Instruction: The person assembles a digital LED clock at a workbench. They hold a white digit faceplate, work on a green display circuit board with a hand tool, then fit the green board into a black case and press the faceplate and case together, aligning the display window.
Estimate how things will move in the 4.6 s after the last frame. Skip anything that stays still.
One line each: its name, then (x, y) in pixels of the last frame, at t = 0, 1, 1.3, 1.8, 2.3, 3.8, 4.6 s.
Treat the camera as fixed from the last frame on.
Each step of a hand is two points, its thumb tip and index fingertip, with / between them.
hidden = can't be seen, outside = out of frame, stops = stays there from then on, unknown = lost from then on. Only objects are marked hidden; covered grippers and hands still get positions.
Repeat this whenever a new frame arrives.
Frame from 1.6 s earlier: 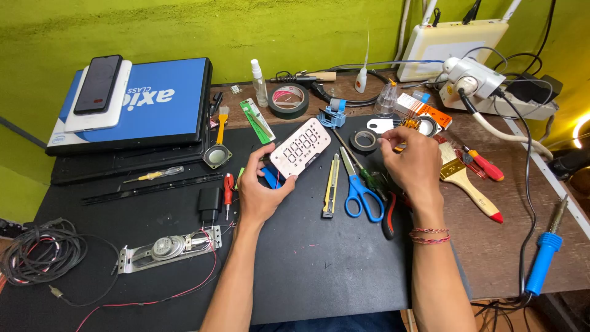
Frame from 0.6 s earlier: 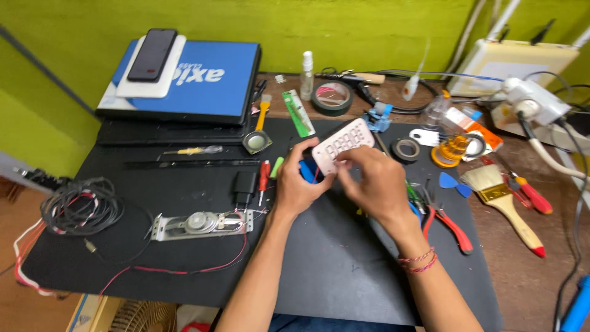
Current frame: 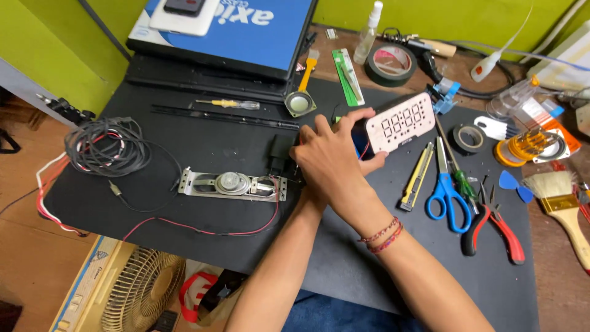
white digit faceplate: (401, 123) (404, 124) (401, 129) (420, 134) stops
black clock case: (387, 108) (397, 109) (385, 122) (383, 141) (382, 141) (411, 121) (413, 117)
blue battery cell: (358, 150) (360, 152) (361, 152) (376, 156) (374, 158) stops
small red screwdriver: hidden hidden (413, 129) (427, 146) (410, 150) (411, 151) (413, 146)
left hand: (360, 148)/(350, 126) (384, 159)/(373, 117) (389, 157)/(382, 116) (401, 166)/(394, 122) (398, 166)/(393, 122) stops
right hand: (303, 163)/(303, 157) (310, 152)/(309, 143) (443, 121)/(442, 111) (434, 150)/(434, 130) (413, 163)/(418, 146) (414, 156)/(429, 147) (407, 143)/(429, 149)

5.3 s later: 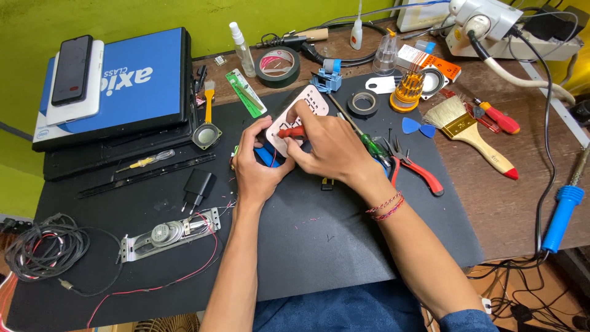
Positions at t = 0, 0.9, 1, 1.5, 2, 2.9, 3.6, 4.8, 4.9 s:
black clock case: (282, 109) (283, 108) (283, 108) (282, 108) (282, 108) (280, 110) (281, 112) (279, 126) (279, 126)
small red screwdriver: (292, 132) (295, 134) (292, 135) (300, 137) (300, 143) (308, 124) (321, 108) (314, 104) (315, 104)
right hand: (286, 137)/(299, 119) (284, 135)/(304, 125) (290, 139)/(300, 120) (286, 138)/(307, 136) (297, 147)/(297, 135) (303, 129)/(306, 119) (304, 124)/(319, 111) (281, 155)/(320, 81) (280, 154)/(321, 80)

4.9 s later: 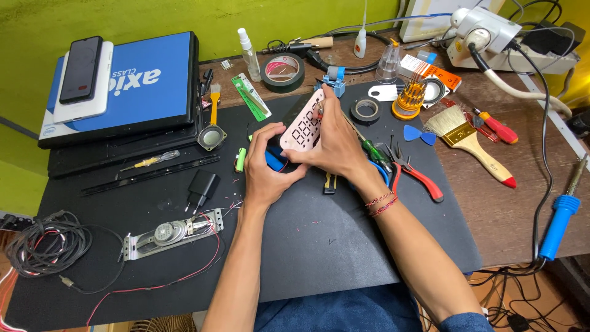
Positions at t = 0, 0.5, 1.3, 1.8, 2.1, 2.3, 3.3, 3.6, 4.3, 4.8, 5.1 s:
black clock case: (285, 129) (286, 122) (292, 118) (294, 119) (289, 120) (285, 119) (299, 154) (299, 155) (297, 158) (300, 157) (302, 155)
blue battery cell: (274, 161) (268, 157) (268, 159) (265, 159) (260, 157) (260, 157) (260, 154) (260, 153) (260, 158) (266, 157) (267, 156)
small red screwdriver: (320, 108) (321, 110) (333, 111) (336, 109) (337, 106) (337, 108) (332, 107) (330, 110) (324, 113) (327, 113) (330, 113)
left hand: (303, 163)/(281, 128) (280, 143)/(278, 130) (283, 148)/(276, 129) (276, 143)/(275, 130) (270, 141)/(269, 127) (272, 140)/(270, 127) (269, 138)/(271, 131) (268, 137)/(273, 131) (270, 139)/(271, 132) (286, 145)/(278, 132) (290, 147)/(280, 130)
right hand: (285, 156)/(326, 85) (290, 155)/(323, 87) (298, 138)/(331, 115) (299, 137)/(336, 115) (299, 134)/(339, 115) (299, 134)/(337, 117) (296, 126)/(333, 117) (297, 130)/(327, 107) (294, 130)/(323, 111) (296, 127)/(323, 115) (298, 127)/(322, 105)

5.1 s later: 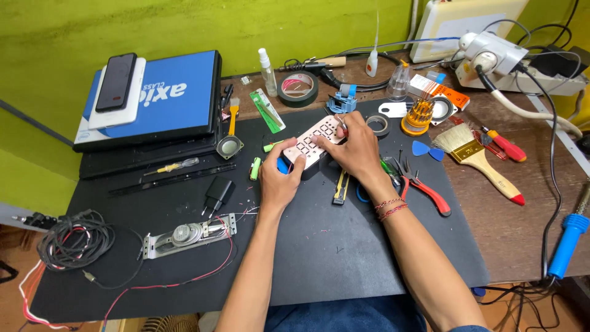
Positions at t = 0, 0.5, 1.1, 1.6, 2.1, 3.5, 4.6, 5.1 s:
white digit faceplate: (313, 141) (314, 142) (311, 146) (317, 170) (317, 170) (339, 149) (343, 143) (338, 141)
black clock case: (315, 165) (317, 166) (315, 167) hidden hidden (344, 157) (357, 150) (360, 145)
blue battery cell: (282, 165) (283, 167) (277, 179) (277, 179) (277, 179) (297, 170) (316, 160) (317, 162)
small red screwdriver: (343, 126) (343, 126) (347, 120) (333, 108) (343, 111) (365, 92) (397, 126) (392, 122)
left hand: (304, 157)/(295, 141) (303, 159)/(294, 144) (279, 143)/(280, 133) (309, 140)/(300, 122) (287, 130)/(294, 119) (312, 173)/(311, 148) (342, 164)/(327, 130) (343, 165)/(332, 138)
right hand: (313, 139)/(335, 119) (318, 139)/(336, 120) (322, 116)/(342, 124) (318, 96)/(323, 110) (330, 104)/(333, 115) (349, 85)/(355, 98) (384, 118)/(388, 115) (386, 122)/(397, 110)

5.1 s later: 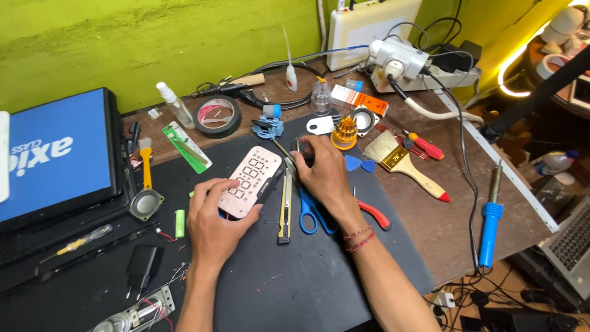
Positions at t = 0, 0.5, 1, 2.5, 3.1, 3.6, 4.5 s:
white digit faceplate: (250, 181) (238, 171) (242, 166) (243, 159) (250, 163) (251, 167) (226, 156)
black clock case: (270, 186) (259, 173) (259, 179) (271, 180) (264, 161) (256, 190) (251, 170)
small red screwdriver: (301, 152) (279, 157) (277, 152) (281, 149) (275, 152) stops
left hand: (256, 210)/(238, 185) (250, 192)/(229, 182) (253, 213)/(234, 189) (257, 199)/(269, 152) (264, 197)/(261, 138) (264, 199)/(253, 122) (224, 192)/(236, 174)
right hand: (293, 154)/(302, 140) (253, 189)/(254, 163) (263, 198)/(254, 170) (265, 196)/(272, 165) (268, 195)/(280, 170) (266, 197)/(278, 172) (284, 173)/(287, 158)

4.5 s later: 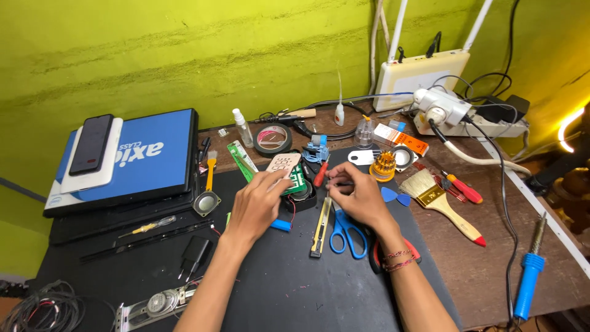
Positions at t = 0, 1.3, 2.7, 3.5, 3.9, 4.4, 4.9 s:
white digit faceplate: (281, 169) (272, 175) (261, 175) (266, 176) (266, 177) (263, 177) (256, 177)
yellow utility knife: (321, 227) (321, 227) (321, 227) (321, 227) (321, 227) (313, 238) (330, 214)
left hand: (276, 198)/(289, 184) (273, 214)/(288, 194) (275, 209)/(284, 191) (274, 206)/(279, 192) (275, 205)/(279, 192) (272, 208)/(278, 191) (269, 211)/(278, 193)
right hand: (329, 189)/(332, 177) (324, 207)/(310, 189) (367, 178)/(364, 172) (397, 173)/(400, 176) (416, 170)/(417, 173) (309, 217)/(324, 203) (321, 206)/(329, 188)

